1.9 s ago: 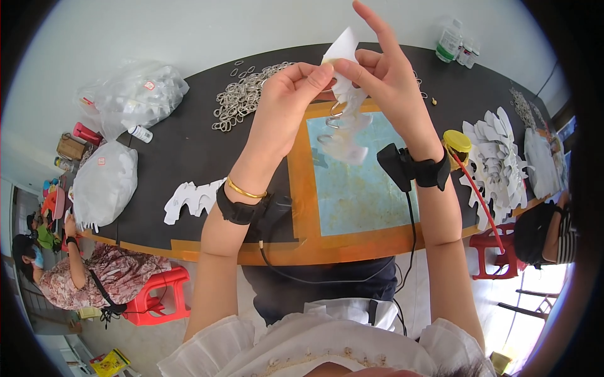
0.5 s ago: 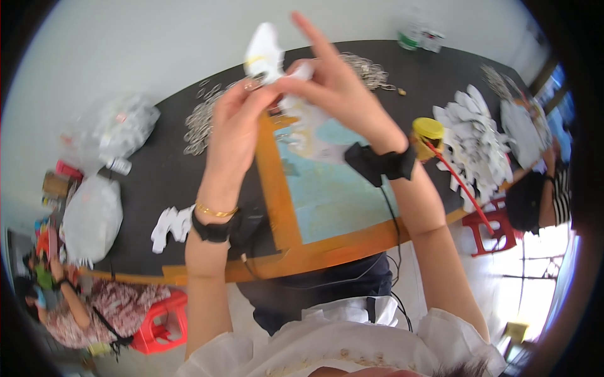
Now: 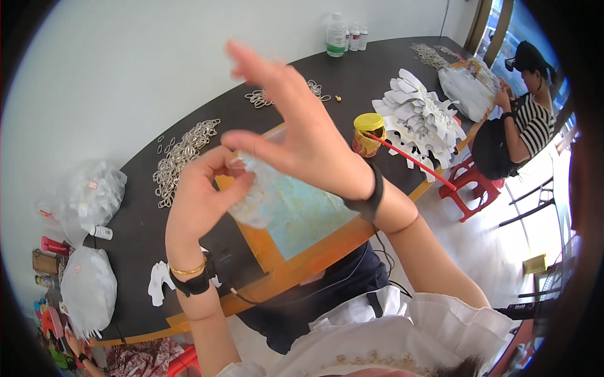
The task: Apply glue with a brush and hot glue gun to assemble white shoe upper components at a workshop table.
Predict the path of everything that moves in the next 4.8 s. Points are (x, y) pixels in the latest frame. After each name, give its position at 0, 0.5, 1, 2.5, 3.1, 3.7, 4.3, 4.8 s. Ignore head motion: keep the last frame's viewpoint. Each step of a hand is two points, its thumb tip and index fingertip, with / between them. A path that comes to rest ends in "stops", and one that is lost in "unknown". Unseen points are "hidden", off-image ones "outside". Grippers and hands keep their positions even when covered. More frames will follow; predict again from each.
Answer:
white shoe upper with metal rings: (253, 184) (395, 138) (424, 118) hidden hidden hidden hidden hidden
white notched shoe upper piece: hidden hidden hidden (165, 313) (181, 258) (174, 262) (281, 242) (261, 252)
left hand: (246, 177)/(243, 170) (285, 228)/(286, 180) (326, 321)/(332, 287) outside/(363, 372) (178, 258)/(169, 249) (174, 266)/(164, 254) (278, 239)/(258, 211) (178, 269)/(166, 244)
right hand: (241, 121)/(262, 25) (449, 102)/(437, 89) (424, 134)/(423, 111) (413, 215)/(404, 209) (376, 239)/(363, 239) (379, 241)/(366, 242) (393, 253)/(381, 254) (400, 254)/(391, 254)

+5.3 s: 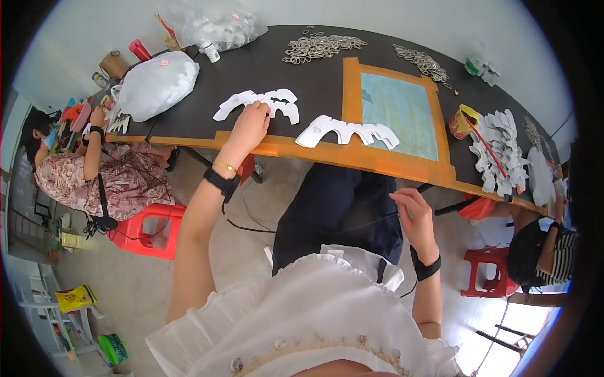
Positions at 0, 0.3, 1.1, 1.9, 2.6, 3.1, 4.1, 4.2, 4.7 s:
white notched shoe upper piece: (346, 130) (346, 130) (314, 123) (409, 144) (393, 152) (399, 147) stops
white notched shoe upper piece: hidden hidden (287, 122) (323, 110) stops
red-handled glue brush: (485, 145) (485, 145) (485, 145) (485, 145) (485, 145) (495, 132) (524, 139) (518, 139) (498, 128)
left hand: (267, 119)/(268, 112) (285, 119)/(283, 111) (278, 113)/(273, 108) (378, 130)/(379, 132) (367, 160)/(369, 148) (387, 162)/(392, 149) (457, 138)/(467, 109) (460, 139)/(469, 110) (459, 140)/(470, 114)
right hand: (401, 204)/(394, 196) (408, 181)/(404, 171) (346, 146)/(346, 125) (432, 152)/(426, 146) (466, 157)/(478, 148) (487, 131)/(486, 129) (528, 135)/(517, 137) (518, 132)/(509, 135) (492, 122)/(487, 125)

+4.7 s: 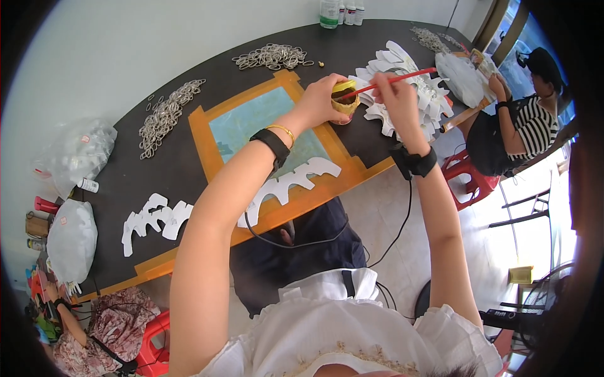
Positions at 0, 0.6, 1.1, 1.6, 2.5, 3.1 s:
red-handled glue brush: (385, 83) (405, 97) (408, 110) (426, 91) (308, 203) (302, 210)
left hand: (349, 120)/(346, 83) (347, 118)/(345, 82) (350, 120)/(346, 81) (352, 98)/(331, 80) (223, 276)/(226, 257) (266, 222)/(255, 207)
right hand: (375, 78)/(372, 83) (415, 85)/(404, 93) (428, 110)/(414, 109) (442, 98)/(429, 89) (331, 200)/(321, 193) (322, 213)/(313, 211)

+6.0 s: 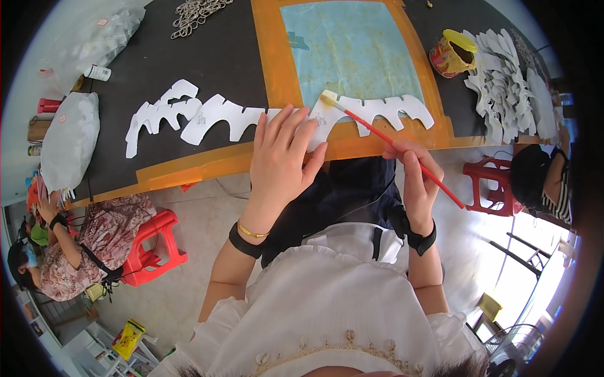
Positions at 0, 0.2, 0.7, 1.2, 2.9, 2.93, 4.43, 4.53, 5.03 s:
red-handled glue brush: (395, 146) (413, 165) (388, 178) (384, 171) (383, 165) (382, 162) (518, 95) (525, 105) (510, 114)
right hand: (413, 153)/(399, 145) (419, 178)/(410, 167) (387, 193)/(386, 183) (388, 185)/(385, 176) (385, 174)/(379, 165) (385, 173)/(380, 163) (521, 86)/(507, 83) (534, 102)/(519, 96) (523, 125)/(512, 112)

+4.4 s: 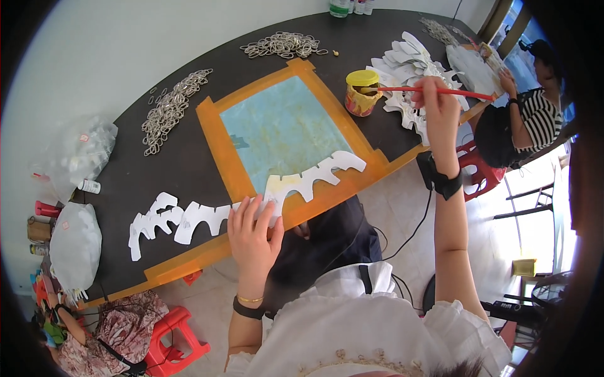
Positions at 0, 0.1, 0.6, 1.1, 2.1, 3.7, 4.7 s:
red-handled glue brush: (427, 90) (435, 94) (433, 109) (472, 75) (366, 198) (338, 198) (358, 198)
right hand: (424, 80)/(414, 86) (441, 84)/(427, 90) (448, 108)/(434, 106) (490, 96)/(477, 76) (376, 203)/(366, 200) (345, 202)/(335, 202) (370, 197)/(358, 197)

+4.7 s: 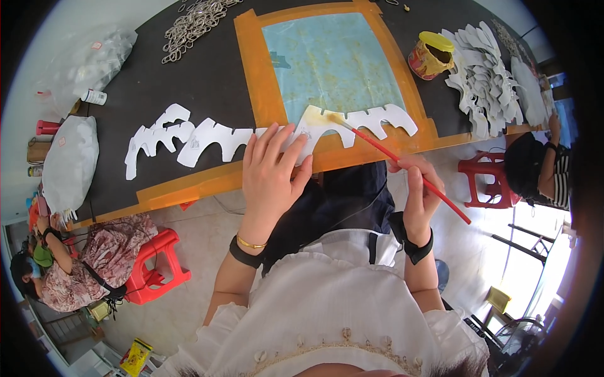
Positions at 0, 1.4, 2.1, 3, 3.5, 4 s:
red-handled glue brush: (401, 163) (420, 176) (383, 189) (403, 187) (447, 180) (439, 181)
right hand: (415, 167)/(401, 162) (423, 180)/(415, 174) (386, 200)/(384, 194) (398, 202)/(397, 196) (446, 200)/(441, 191) (442, 197)/(435, 188)

